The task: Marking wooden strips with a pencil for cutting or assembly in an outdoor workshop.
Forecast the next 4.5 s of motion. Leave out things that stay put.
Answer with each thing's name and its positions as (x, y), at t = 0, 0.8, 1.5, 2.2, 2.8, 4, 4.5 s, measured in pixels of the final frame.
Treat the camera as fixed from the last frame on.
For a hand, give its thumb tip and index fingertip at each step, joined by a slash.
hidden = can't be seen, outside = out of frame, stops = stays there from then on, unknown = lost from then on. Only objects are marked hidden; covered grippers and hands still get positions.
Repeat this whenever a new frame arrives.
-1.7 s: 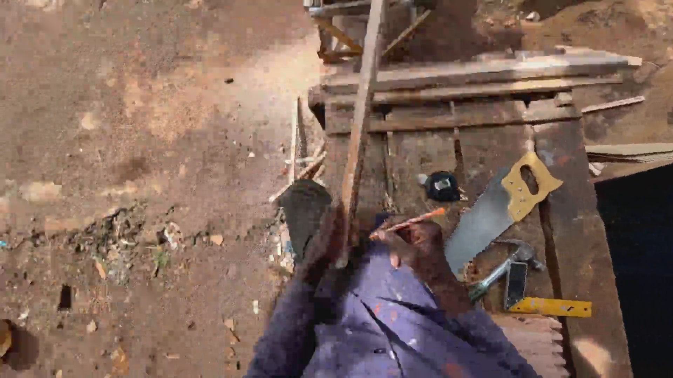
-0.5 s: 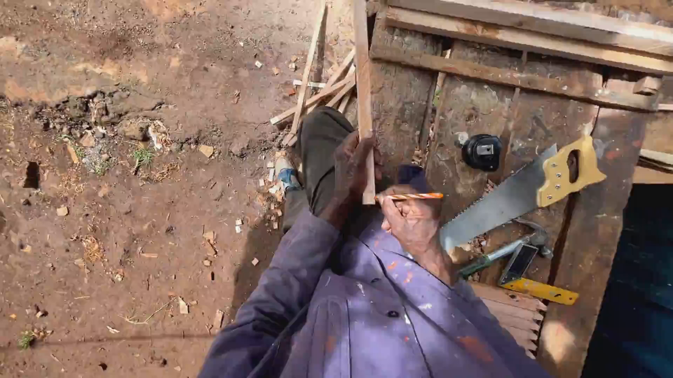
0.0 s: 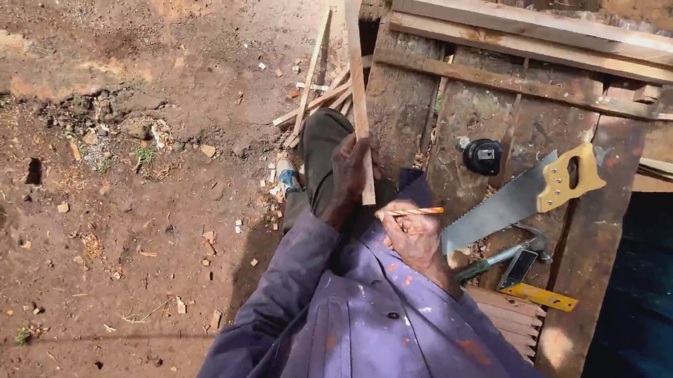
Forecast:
orange striped pencil: (410, 212) (398, 199) (395, 210) (395, 205) (391, 211) (354, 97) (370, 99)
thin wooden strip: (360, 100) (301, 110) (299, 115) (312, 127) (306, 128) (403, 62) (299, 75)
left hand: (366, 134)/(371, 143) (315, 131)/(326, 141) (315, 134)/(325, 143) (323, 137)/(334, 147) (319, 139)/(332, 148) (309, 205)/(292, 183) (281, 130)/(289, 87)
right hand: (383, 213)/(382, 209) (358, 195)/(360, 192) (359, 198)/(361, 197) (356, 197)/(358, 196) (359, 200)/(359, 202) (352, 73)/(348, 73) (292, 115)/(289, 127)

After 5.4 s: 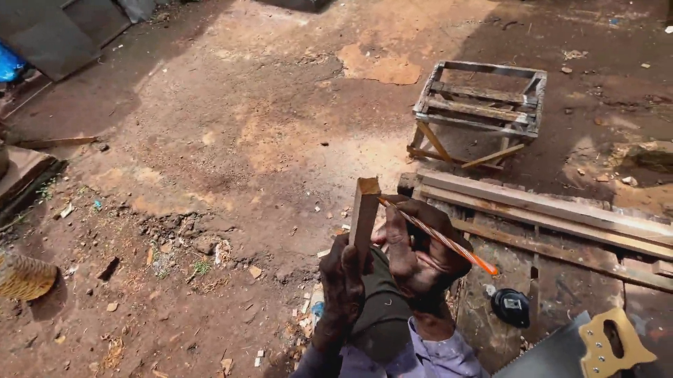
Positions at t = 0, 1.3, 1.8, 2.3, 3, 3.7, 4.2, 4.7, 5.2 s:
orange striped pencil: (440, 237) (416, 257) (410, 270) (415, 270) (416, 264) (433, 267) (395, 266) (445, 246) (433, 316)
thin wooden strip: (360, 236) (346, 255) (356, 262) (360, 266) (360, 269) (373, 277) (391, 313) (364, 292) (348, 250)
left hand: (350, 247)/(367, 254) (365, 248)/(358, 234) (368, 263)/(370, 242) (371, 266)/(373, 252) (375, 266)/(375, 256) (390, 280)/(390, 269) (402, 328)/(406, 280) (371, 278)/(401, 303) (354, 267)/(370, 274)
right hand: (396, 214)/(400, 205) (373, 259)/(375, 260) (370, 268)/(373, 265) (373, 268)/(375, 265) (375, 263)/(376, 261) (391, 256)/(394, 252) (369, 284)/(370, 282) (415, 241)/(415, 241) (403, 325)/(405, 320)

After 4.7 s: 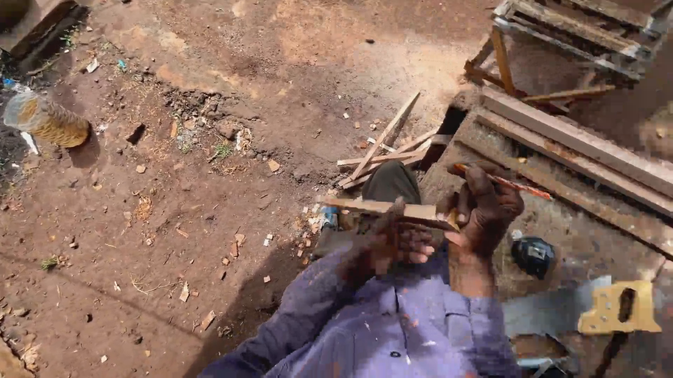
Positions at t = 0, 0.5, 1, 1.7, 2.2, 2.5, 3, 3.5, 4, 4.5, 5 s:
orange striped pencil: (505, 183) (458, 250) (434, 253) (425, 266) (423, 258) (419, 258) (412, 267) (418, 252) (407, 267) (418, 253) (435, 230)
thin wooden strip: (391, 211) (380, 164) (374, 164) (356, 164) (347, 164) (347, 166) (341, 171) (349, 182) (340, 183) (347, 184) (318, 119)
left hand: (400, 198)/(425, 229) (383, 183)/(398, 193) (376, 179)/(391, 186) (358, 176)/(376, 183) (353, 181)/(372, 192) (351, 180)/(372, 191) (345, 180)/(365, 190) (350, 186)/(369, 197) (342, 183)/(362, 193) (347, 186)/(365, 197) (334, 171)/(349, 175)
right hand: (469, 170)/(469, 170) (424, 251)/(427, 247) (401, 251)/(402, 246) (395, 264)/(394, 259) (386, 246)/(388, 242) (384, 244)/(388, 240) (385, 254)/(386, 250) (385, 240)/(387, 237) (383, 256)/(382, 254) (384, 240)/(386, 236) (404, 230)/(402, 232)

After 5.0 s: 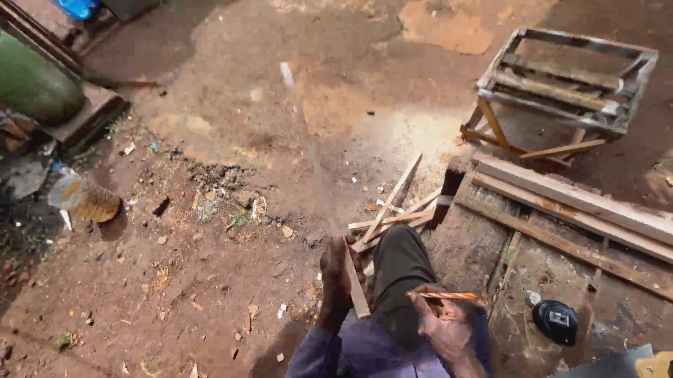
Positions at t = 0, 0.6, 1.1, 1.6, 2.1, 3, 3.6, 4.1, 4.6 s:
orange striped pencil: (444, 295) (448, 250) (448, 214) (472, 220) (459, 229) (443, 245) (442, 250) (445, 243) (465, 237)
thin wooden strip: (324, 194) (335, 191) (372, 222) (387, 219) (386, 218) (374, 229) (383, 233) (383, 238) (362, 241)
left hand: (340, 241)/(355, 243) (340, 195)/(350, 203) (373, 218)/(385, 223) (388, 228)/(396, 242) (387, 228)/(396, 241) (390, 233)/(387, 224) (389, 240)/(382, 220) (388, 239)/(387, 229) (375, 238)/(370, 227)
right hand: (412, 296)/(411, 298) (410, 248)/(410, 246) (397, 200)/(403, 197) (418, 197)/(424, 193) (410, 205)/(416, 204) (400, 239)/(405, 237) (399, 247)/(401, 245) (402, 237)/(405, 237) (425, 235)/(429, 234)

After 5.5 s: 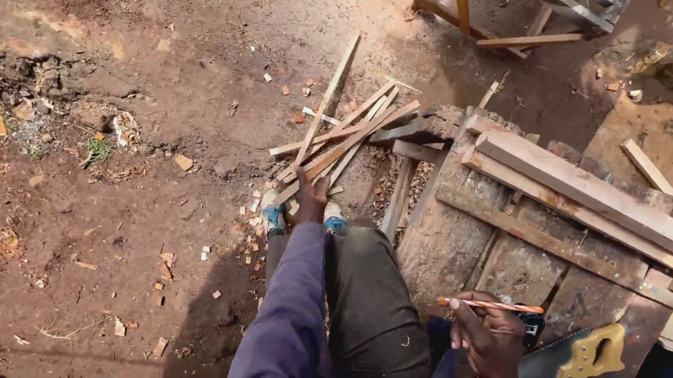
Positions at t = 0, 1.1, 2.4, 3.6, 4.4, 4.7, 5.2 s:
orange striped pencil: (491, 306) outside outside outside outside outside outside
thin wooden strip: (345, 148) (359, 130) stops
thicker pale wooden strip: (587, 190) outside (474, 315) (485, 290) (476, 309) (478, 320) (471, 315)
left hand: (300, 170)/(307, 175) (503, 156)/(521, 139) (404, 316)/(437, 324) (406, 311)/(436, 317) (416, 311)/(428, 316) (428, 315)/(435, 321) (427, 310)/(434, 314)
right hand: (453, 300)/(452, 303) (535, 372)/(526, 371) outside outside outside outside outside

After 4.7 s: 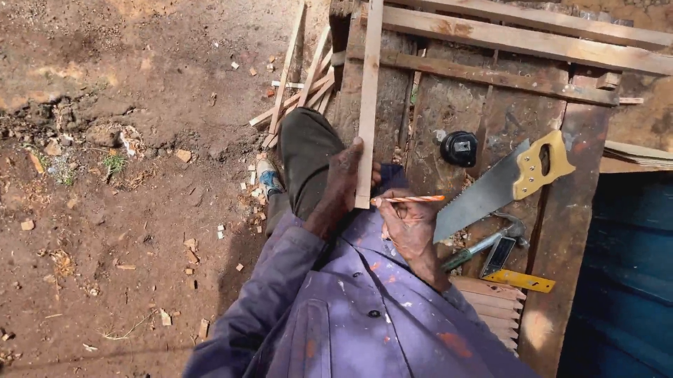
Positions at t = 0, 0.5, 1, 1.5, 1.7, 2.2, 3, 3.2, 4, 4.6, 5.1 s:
orange striped pencil: (410, 198) (405, 194) (401, 196) (459, 213) (454, 204) (460, 208) (450, 160) (449, 156) (372, 95) (333, 100) (513, 56)
thicker pale wooden strip: (370, 100) (370, 104) (369, 104) (376, 67) (380, 50) (385, 48) (369, 54) (353, 26) (406, 107) (286, 71) (309, 95)
left hand: (359, 142)/(375, 155) (360, 141)/(375, 154) (358, 143)/(374, 158) (370, 107)/(391, 126) (370, 97)/(394, 117) (376, 90)/(401, 111) (380, 121)/(391, 113) (353, 153)/(345, 159) (316, 218)/(295, 186) (275, 126)/(298, 120) (303, 118)/(323, 128)
right hand: (379, 201)/(380, 197) (377, 195)/(377, 190) (376, 194)/(375, 191) (412, 201)/(416, 197) (408, 184)/(414, 179) (417, 178)/(423, 168) (418, 146)/(411, 157) (412, 144)/(410, 152) (358, 102)/(353, 102) (298, 102)/(306, 123) outside/(418, 2)

